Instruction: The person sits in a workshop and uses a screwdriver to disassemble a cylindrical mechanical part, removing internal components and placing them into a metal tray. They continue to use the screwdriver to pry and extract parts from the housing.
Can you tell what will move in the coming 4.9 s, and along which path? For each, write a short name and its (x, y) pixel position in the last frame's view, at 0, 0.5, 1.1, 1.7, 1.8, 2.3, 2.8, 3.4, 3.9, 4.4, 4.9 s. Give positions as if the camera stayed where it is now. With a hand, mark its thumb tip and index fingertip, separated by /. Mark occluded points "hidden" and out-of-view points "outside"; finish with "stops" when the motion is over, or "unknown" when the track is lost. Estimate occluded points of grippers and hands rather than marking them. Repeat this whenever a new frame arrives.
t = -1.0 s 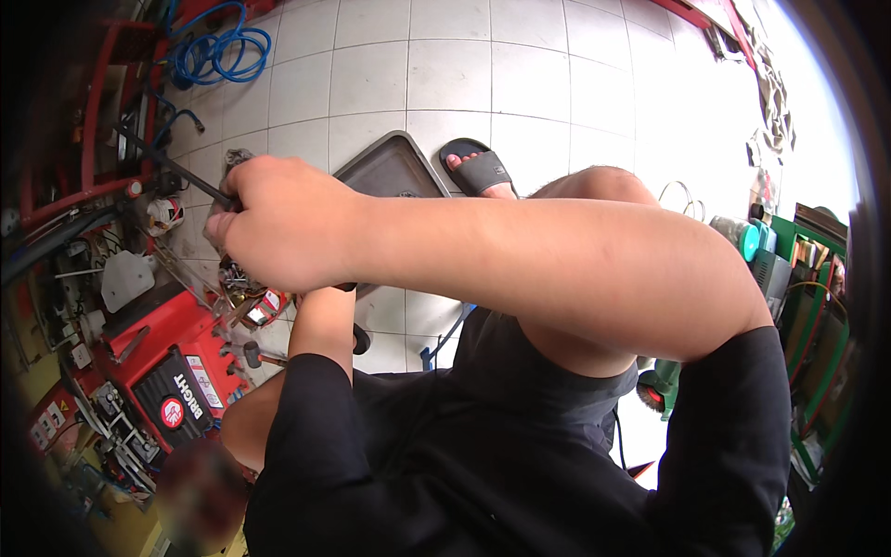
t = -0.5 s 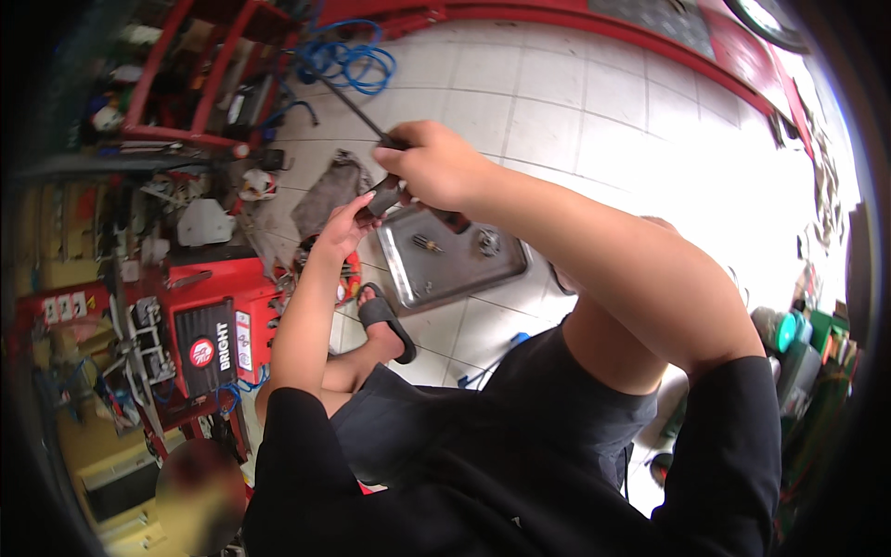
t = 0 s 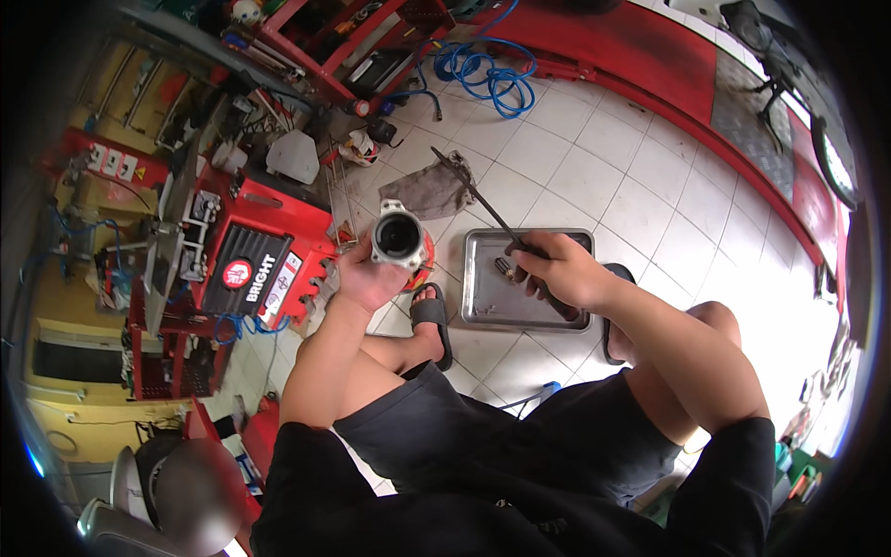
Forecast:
long screwdriver with dark red handle: (510, 234) (516, 233) (546, 260) (518, 265) (516, 263) (520, 273) (518, 274) (505, 212) (503, 150) (475, 210) (455, 221)
cylindrical metal motor housing: (398, 235) (366, 256) (377, 231) (377, 229) (382, 232) (378, 233) (379, 233) (391, 209) (428, 225) (449, 240) (449, 242)
motor armature with shaft: (504, 267) (504, 267) (504, 267) (504, 267) (505, 265) (509, 269) (507, 267) (502, 221) (424, 194) (421, 213) (412, 222)
left hand: (366, 227)/(405, 219) (333, 231)/(385, 230) (350, 220)/(370, 221) (350, 216)/(362, 209) (354, 218)/(367, 212) (352, 220)/(367, 215) (353, 218)/(369, 214) (369, 198)/(383, 199) (405, 206)/(422, 211) (427, 210)/(450, 215) (425, 211)/(452, 220)
right hand: (517, 252)/(516, 260) (522, 252)/(520, 254) (524, 269)/(547, 273) (509, 280)/(527, 271) (506, 277)/(525, 266) (516, 291)/(531, 285) (517, 286)/(530, 283) (512, 221)/(527, 220) (476, 169)/(494, 183) (461, 201)/(494, 210) (449, 215)/(479, 217)

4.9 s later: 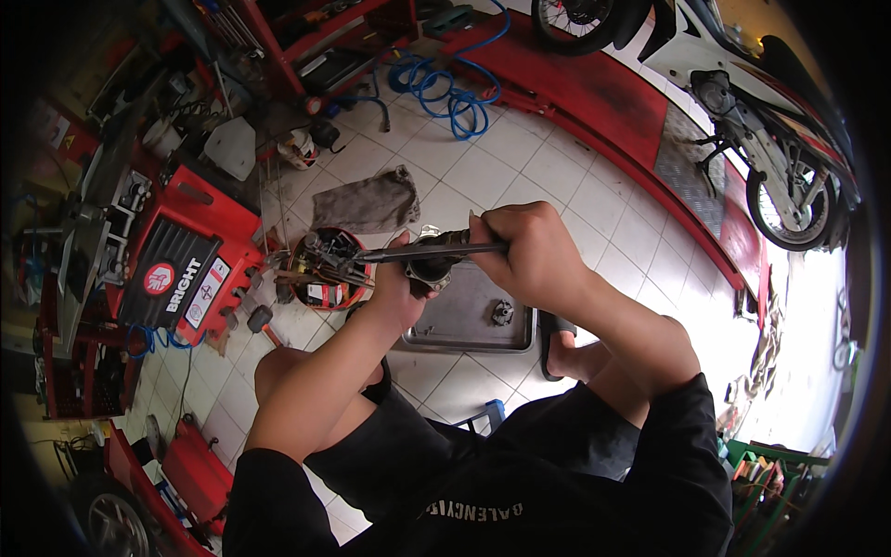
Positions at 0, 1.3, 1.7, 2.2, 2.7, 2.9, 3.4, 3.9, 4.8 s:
long screwdriver with dark red handle: (473, 248) (451, 260) (451, 255) (444, 256) (450, 253) (469, 247) (457, 257) (427, 279) (644, 141)
cylindrical metal motor housing: (427, 265) (421, 259) (415, 259) (423, 261) (427, 253) (420, 255) (424, 256) (428, 255) (390, 231)
motor armature with shaft: (447, 246) (429, 250) (428, 251) (427, 254) (430, 248) (436, 239) (439, 245) (439, 255) (390, 229)
left hand: (403, 229)/(433, 242) (394, 225)/(421, 239) (392, 227)/(420, 239) (394, 227)/(419, 239) (398, 223)/(418, 236) (394, 224)/(413, 237) (404, 225)/(425, 238) (409, 229)/(430, 242) (374, 209)/(390, 219)
right hand: (469, 241)/(498, 247) (458, 254)/(484, 252) (458, 237)/(489, 248) (452, 249)/(478, 251) (455, 250)/(479, 248) (470, 221)/(496, 238) (465, 247)/(489, 245) (443, 256)/(468, 259) (595, 122)/(597, 154)

